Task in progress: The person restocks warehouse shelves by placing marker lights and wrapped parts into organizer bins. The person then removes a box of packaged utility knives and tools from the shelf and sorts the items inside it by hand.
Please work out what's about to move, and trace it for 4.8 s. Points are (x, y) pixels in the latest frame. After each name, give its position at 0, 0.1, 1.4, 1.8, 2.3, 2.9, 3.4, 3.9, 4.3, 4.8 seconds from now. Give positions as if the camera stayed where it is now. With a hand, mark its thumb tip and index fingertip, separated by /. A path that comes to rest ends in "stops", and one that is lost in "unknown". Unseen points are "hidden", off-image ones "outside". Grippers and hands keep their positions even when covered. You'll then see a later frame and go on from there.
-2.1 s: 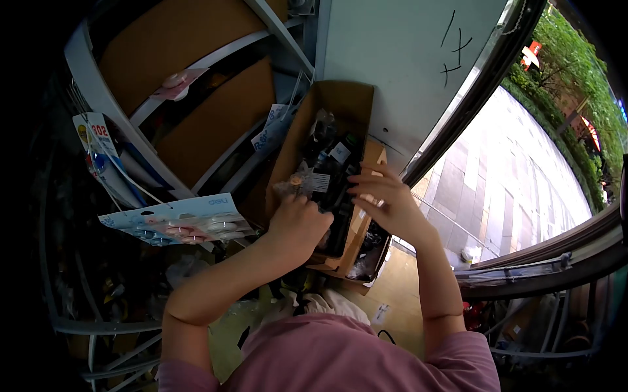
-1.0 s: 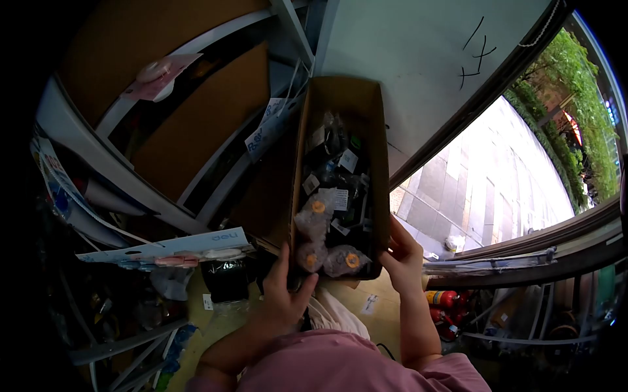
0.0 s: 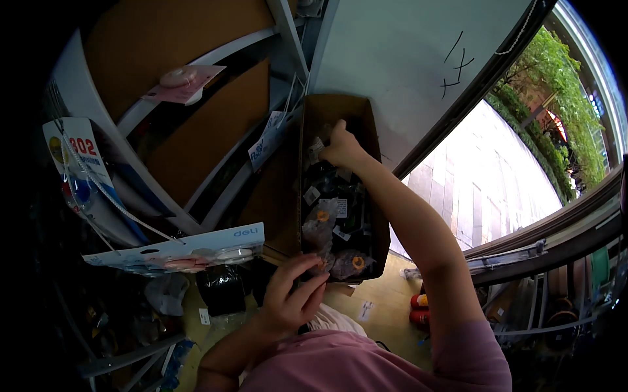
long open cardboard box: (342, 191) (343, 192) (361, 197) (361, 197) (361, 197) (361, 197) (361, 197) (361, 197) (361, 197) (350, 196)
black pack in clear plastic bag: (329, 137) (332, 139) (298, 173) (332, 181) (340, 177) (361, 194) (389, 244) (389, 261) (422, 187) (347, 127)
black pack in clear plastic bag: (344, 174) (344, 174) hidden (404, 140) (380, 186) (375, 193) (393, 225) (396, 244) (432, 180) (350, 119)
left hand: (321, 284)/(326, 274) (320, 279)/(325, 265) (264, 160)/(275, 146) (316, 166)/(324, 152) (379, 189)/(372, 167) (400, 201)/(381, 167) (395, 255)/(409, 199) (405, 279)/(404, 216) (394, 247)/(370, 190) (338, 249)/(328, 217)
right hand: (319, 156)/(339, 132) (335, 149)/(356, 121) (340, 208)/(333, 191) (424, 152)/(431, 150) (387, 249)/(384, 229) (391, 216)/(404, 176) (374, 244)/(388, 198) (380, 276)/(396, 218) (412, 206)/(419, 182) (333, 118)/(332, 122)

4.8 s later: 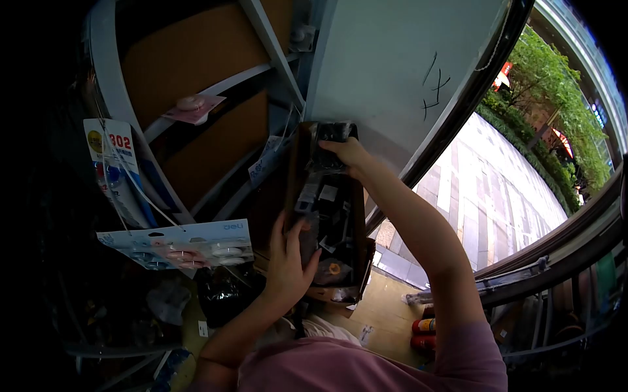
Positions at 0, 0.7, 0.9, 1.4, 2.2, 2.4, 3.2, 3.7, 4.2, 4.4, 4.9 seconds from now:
black case with green hang tab: hidden hidden hidden hidden (344, 214) (335, 199) (290, 188) (303, 184) (289, 178) stops
black case with green hang tab: hidden hidden hidden hidden hidden hidden hidden (325, 156) (306, 185) (300, 184) (307, 186)
left hand: (314, 252)/(304, 222) (313, 251)/(295, 220) (313, 251)/(297, 222) (312, 252)/(297, 223) (323, 229)/(329, 209) (326, 222)/(320, 197) (271, 197)/(282, 185) (286, 194)/(296, 180) (286, 187)/(297, 177) (279, 189)/(292, 177) (293, 194)/(294, 178)
right hand: (319, 141)/(320, 145) (306, 144)/(317, 157) (309, 148)/(316, 158) (312, 193)/(321, 168) (380, 208)/(372, 195) (385, 181)/(383, 140) (337, 213)/(315, 207) (345, 203)/(318, 191) (353, 180)/(334, 155) (346, 232)/(337, 231) (363, 214)/(358, 192)

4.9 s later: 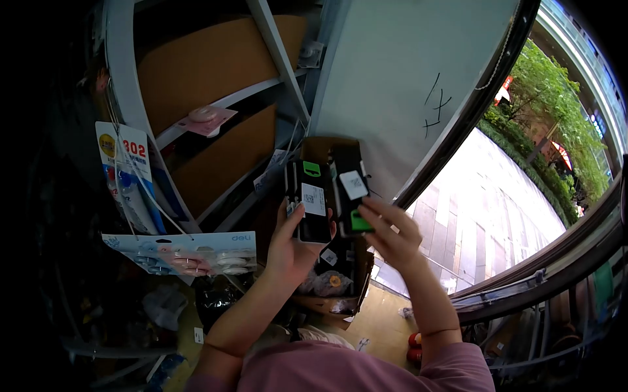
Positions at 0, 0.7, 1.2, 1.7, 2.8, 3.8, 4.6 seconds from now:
black case with green hang tab: (292, 194) (313, 206) (315, 205) (326, 192) (363, 182) (420, 261) (416, 265)
black case with green hang tab: (313, 201) (333, 217) (331, 209) (344, 198) (367, 182) (425, 265) (421, 269)
black case with green hang tab: (351, 190) (397, 187) (354, 213) (365, 200) (371, 182) (431, 268) (427, 272)
black case with green hang tab: hidden hidden hidden hidden (351, 252) (338, 243) (358, 241)
left hand: (300, 208)/(301, 192) (319, 222)/(339, 213) (327, 231)/(324, 205) (353, 227)/(331, 185) (379, 187)/(368, 162) (347, 238)/(334, 226) (353, 229)/(352, 209)
right hand: (366, 229)/(362, 208) (441, 204)/(436, 180) (370, 183)/(372, 168) (360, 170)/(348, 159) (369, 173)/(364, 165) (438, 257)/(430, 250) (432, 261)/(425, 254)

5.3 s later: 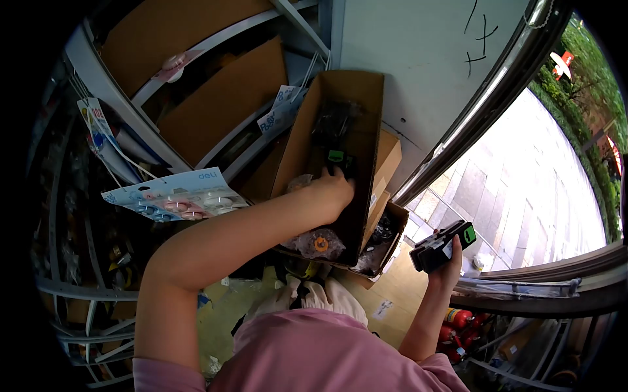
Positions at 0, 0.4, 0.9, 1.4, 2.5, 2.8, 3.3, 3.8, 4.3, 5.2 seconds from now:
black case with green hang tab: (437, 238) (437, 241) (434, 246) (428, 243) (335, 117) (355, 90) (341, 123) hidden hidden hidden
black case with green hang tab: (442, 245) (442, 248) (439, 251) (433, 250) (344, 116) (363, 88) (348, 122) hidden hidden hidden
black case with green hang tab: (447, 251) (448, 254) (444, 256) (439, 255) (344, 113) (364, 81) (343, 116) (336, 134) (351, 183) (354, 188)
black case with green hang tab: (337, 181) (333, 193) (345, 209) (343, 210) (342, 207) (342, 207) (342, 207) (342, 207) hidden hidden
left hand: (323, 202)/(341, 182) (344, 182)/(333, 146) (359, 197)/(352, 155) (360, 183)/(356, 177) (351, 127)/(355, 110) (294, 78)/(296, 76) (283, 183)/(278, 161) (349, 137)/(357, 131) (361, 183)/(361, 186) (368, 196)/(361, 185)
right hand: (456, 238)/(450, 228) (458, 241)/(451, 232) (452, 243)/(446, 236) (448, 241)/(440, 234) (362, 83)/(360, 86) (384, 63)/(381, 70) (358, 94)/(368, 94) (353, 110)/(371, 106) (376, 127)/(386, 113) (336, 106)/(344, 107)

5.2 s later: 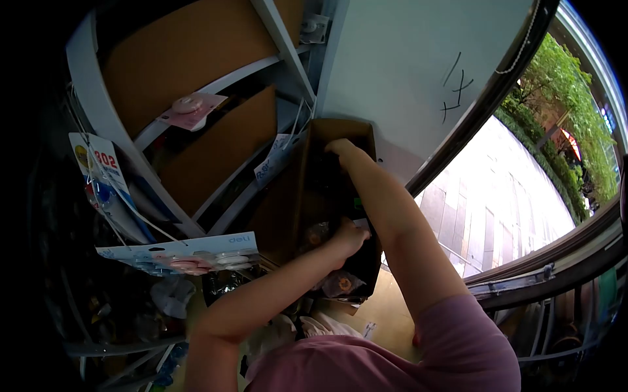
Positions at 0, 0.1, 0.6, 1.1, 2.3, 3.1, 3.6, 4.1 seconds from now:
long open cardboard box: (339, 206) (339, 206) (339, 206) (339, 206) (336, 208) (339, 207) (365, 228) outside
black pack in clear plastic bag: (327, 171) (326, 172) (321, 199) (323, 204) stops
black case with green hang tab: (362, 230) (361, 230) (363, 231) (358, 231) (372, 239) (414, 259) stops
left hand: (369, 235)/(358, 225) (369, 235)/(359, 224) (369, 236)/(357, 224) (357, 236)/(356, 221) (371, 232)/(353, 215) (300, 258)/(300, 246) (316, 293)/(313, 265) outside/(208, 363)
right hand: (322, 150)/(327, 151) (320, 150)/(324, 153) (325, 191)/(322, 190) (320, 187)/(320, 169) (368, 219)/(382, 191) (378, 222)/(382, 196) (409, 247)/(416, 209) outside/(462, 355)

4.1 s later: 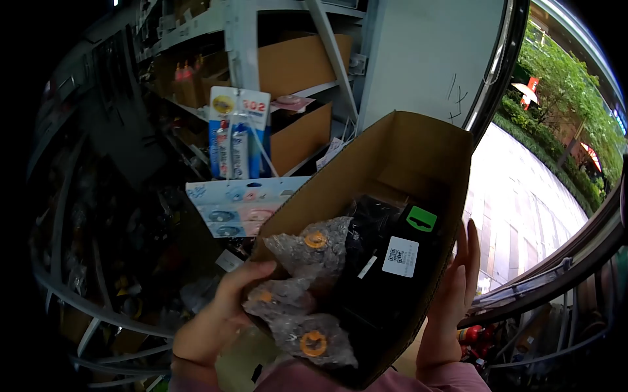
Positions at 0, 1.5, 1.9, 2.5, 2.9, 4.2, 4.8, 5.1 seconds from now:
long open cardboard box: (368, 245) (96, 253) (99, 170) (105, 130) (100, 123) (110, 109) (122, 99) (130, 99)
left hand: (268, 264)/(295, 242) (61, 290)/(70, 281) (70, 201)/(80, 195) (82, 152)/(92, 148) (82, 140)/(91, 139) (97, 118)/(104, 114) (108, 110)/(121, 107) (112, 137)/(124, 122)
right hand: (463, 265)/(472, 222) (127, 318)/(104, 252) (110, 235)/(110, 180) (94, 189)/(103, 147) (88, 180)/(96, 141) (96, 160)/(107, 123) (103, 143)/(116, 110) (105, 145)/(120, 113)

